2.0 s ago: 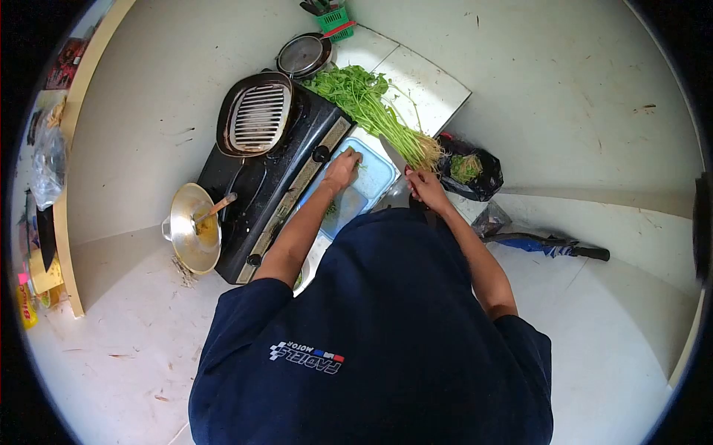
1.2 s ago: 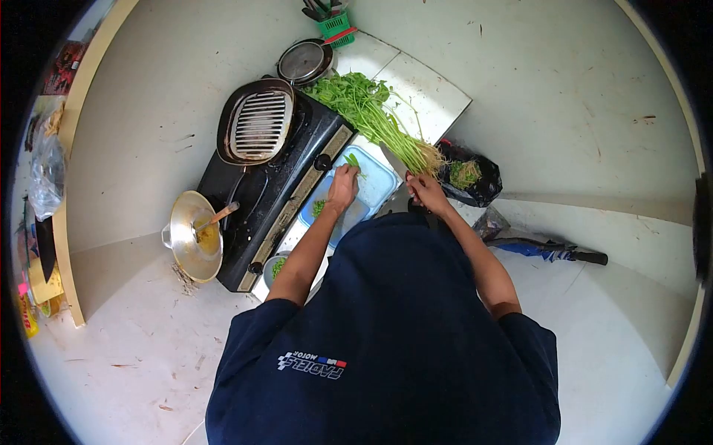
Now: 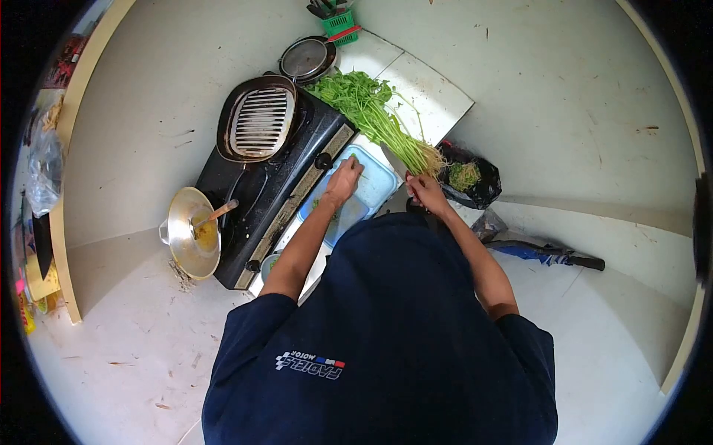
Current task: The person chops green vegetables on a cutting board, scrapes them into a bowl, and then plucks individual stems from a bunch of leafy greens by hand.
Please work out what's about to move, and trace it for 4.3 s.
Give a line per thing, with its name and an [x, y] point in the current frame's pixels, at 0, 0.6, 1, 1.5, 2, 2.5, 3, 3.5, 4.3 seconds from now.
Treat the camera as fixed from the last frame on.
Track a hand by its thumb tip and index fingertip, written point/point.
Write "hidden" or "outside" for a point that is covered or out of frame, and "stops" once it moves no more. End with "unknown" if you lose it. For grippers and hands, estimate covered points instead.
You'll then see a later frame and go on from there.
kitchen knife with dark red handle: [402, 170] [404, 144] [368, 127] [357, 141] [352, 151] [335, 159] [309, 178] [310, 196] [344, 229]
small bundle of green stems: [355, 162] [369, 179] [363, 183] [365, 190] [367, 202] [348, 215] [329, 228] [324, 247] hidden
left hand: [354, 177]/[362, 167] [371, 168]/[370, 165] [363, 171]/[362, 165] [360, 180]/[362, 178] [361, 197]/[364, 196] [346, 198]/[346, 196] [327, 215]/[326, 216] [326, 233]/[328, 229] [325, 239]/[323, 239]
right hand: [409, 178]/[409, 188] [400, 165]/[404, 168] [364, 160]/[369, 150] [362, 173]/[364, 163] [362, 183]/[363, 173] [343, 190]/[348, 181] [318, 210]/[322, 198] [317, 225]/[322, 215] [355, 234]/[359, 223]

